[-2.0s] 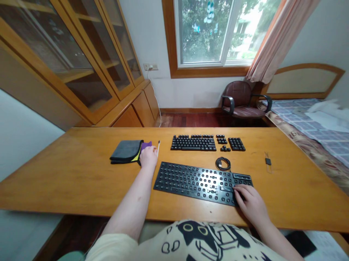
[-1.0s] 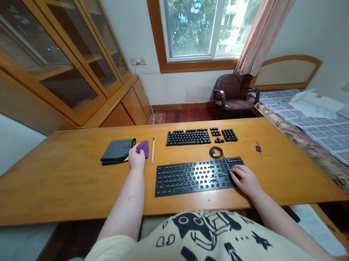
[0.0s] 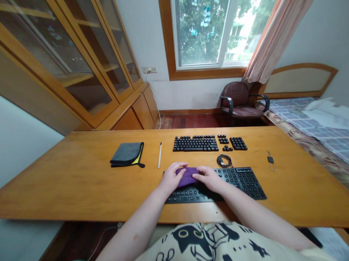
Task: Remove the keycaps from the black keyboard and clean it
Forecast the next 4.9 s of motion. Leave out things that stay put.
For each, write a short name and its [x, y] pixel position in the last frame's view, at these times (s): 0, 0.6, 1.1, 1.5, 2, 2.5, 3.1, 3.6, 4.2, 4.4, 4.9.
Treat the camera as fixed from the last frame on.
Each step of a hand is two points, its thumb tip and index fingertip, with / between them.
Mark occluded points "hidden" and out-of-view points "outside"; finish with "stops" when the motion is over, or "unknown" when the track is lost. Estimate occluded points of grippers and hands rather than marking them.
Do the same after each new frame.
purple cleaning cloth: [188, 176] [205, 166] [204, 169] [196, 181] [196, 185] stops
small black keycap: [174, 150] [175, 149] [172, 152] [192, 172] [193, 176] [192, 177] [192, 176] [191, 177] [191, 175] [191, 177] [191, 180]
left hand: [184, 169]/[187, 165] [174, 151]/[176, 148] [173, 155]/[173, 151] [192, 175]/[193, 169] [191, 178]/[192, 174] [192, 180]/[192, 175] [190, 180]/[191, 175] [189, 178]/[189, 176] [190, 179]/[188, 173] [190, 180]/[189, 173] [190, 183]/[192, 178]
right hand: [193, 176]/[192, 176] [206, 159]/[205, 162] [204, 161]/[202, 163] [200, 170]/[194, 167] [195, 180]/[191, 173] [195, 177]/[192, 174] [195, 178]/[192, 173] [194, 180]/[192, 177] [196, 177]/[193, 174] [195, 178]/[193, 174] [193, 182]/[196, 175]

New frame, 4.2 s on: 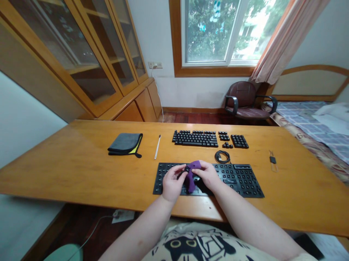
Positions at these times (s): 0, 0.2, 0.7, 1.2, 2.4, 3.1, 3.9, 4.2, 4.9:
small black keycap: [187, 169] [187, 171] [187, 174] [188, 168] [165, 175] [155, 190] [157, 190] [158, 186] [158, 186]
left hand: [185, 173]/[184, 166] [186, 173]/[185, 167] [185, 177]/[187, 172] [186, 173]/[185, 166] [166, 177]/[166, 168] [153, 189]/[157, 184] [154, 194]/[160, 190] [154, 199]/[161, 189] [169, 162]/[171, 160]
right hand: [191, 171]/[189, 168] [190, 171]/[189, 168] [188, 175]/[192, 169] [190, 168]/[193, 165] [192, 168]/[196, 168] [192, 166]/[196, 167] [192, 167]/[196, 167] [194, 165]/[197, 164] [195, 161]/[197, 161]

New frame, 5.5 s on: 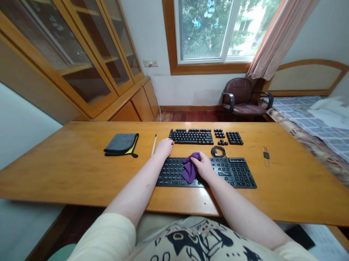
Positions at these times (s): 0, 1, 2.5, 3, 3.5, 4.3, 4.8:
small black keycap: [173, 142] [184, 162] [185, 167] [188, 166] [185, 162] stops
left hand: [172, 145]/[173, 145] [185, 164]/[186, 157] [186, 167]/[187, 165] [190, 168]/[189, 164] [186, 165]/[186, 159] [186, 167]/[186, 163] [186, 167]/[185, 163]
right hand: [192, 157]/[191, 158] [191, 161]/[188, 159] [188, 168]/[188, 165] [191, 160]/[189, 164] [194, 156]/[191, 158] [189, 165]/[188, 164] [191, 160]/[189, 158]

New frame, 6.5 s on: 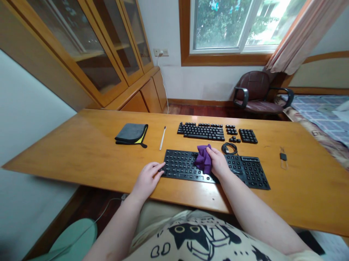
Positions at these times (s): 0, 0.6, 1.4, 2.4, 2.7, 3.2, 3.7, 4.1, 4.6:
small black keycap: [163, 168] [165, 171] [154, 162] [166, 171] [167, 172] [167, 173] [167, 174] [170, 171] [170, 171]
left hand: [163, 171]/[165, 164] [171, 174]/[168, 167] [156, 165]/[153, 157] [166, 173]/[168, 171] [168, 173]/[168, 172] [168, 174]/[170, 172] [169, 175]/[170, 171] [170, 176]/[167, 156] [181, 139]/[183, 135]

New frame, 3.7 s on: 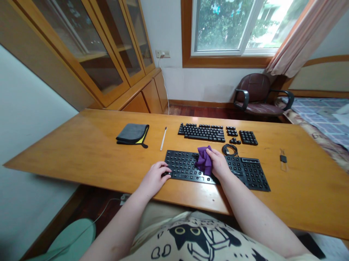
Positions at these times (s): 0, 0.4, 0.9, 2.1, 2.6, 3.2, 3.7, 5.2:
small black keycap: [186, 137] [186, 137] [186, 137] [200, 152] [200, 156] [201, 157] [200, 152] [200, 156]
left hand: [170, 175]/[171, 171] [171, 176]/[168, 156] [182, 140]/[184, 135] [198, 155]/[197, 151] [199, 159]/[195, 154] [201, 160]/[200, 155] [198, 157]/[198, 154] [197, 158]/[202, 152]
right hand: [207, 150]/[203, 150] [208, 149]/[204, 149] [209, 148]/[205, 148] [210, 149]/[201, 146] [202, 159]/[198, 152] [205, 154]/[203, 152] [204, 154]/[200, 149] [199, 159]/[204, 153]

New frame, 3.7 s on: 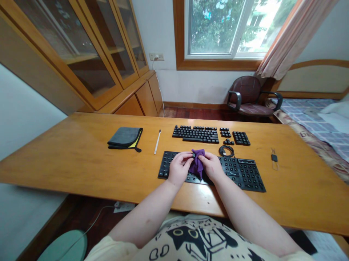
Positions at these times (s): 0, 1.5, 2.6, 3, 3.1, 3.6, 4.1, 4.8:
small black keycap: [194, 155] [194, 159] [174, 160] [171, 175] [171, 175] [170, 177] hidden hidden
left hand: [192, 160]/[192, 157] [191, 161]/[196, 155] [174, 164]/[176, 158] [171, 177]/[173, 173] [171, 177]/[173, 174] [169, 180]/[174, 176] [177, 159]/[180, 156] [188, 143]/[187, 144]
right hand: [198, 157]/[194, 152] [194, 162]/[198, 156] [203, 151]/[199, 153] [204, 150]/[200, 153] [204, 151]/[200, 153] [203, 151]/[200, 154] [204, 152]/[200, 151] [201, 154]/[200, 151]

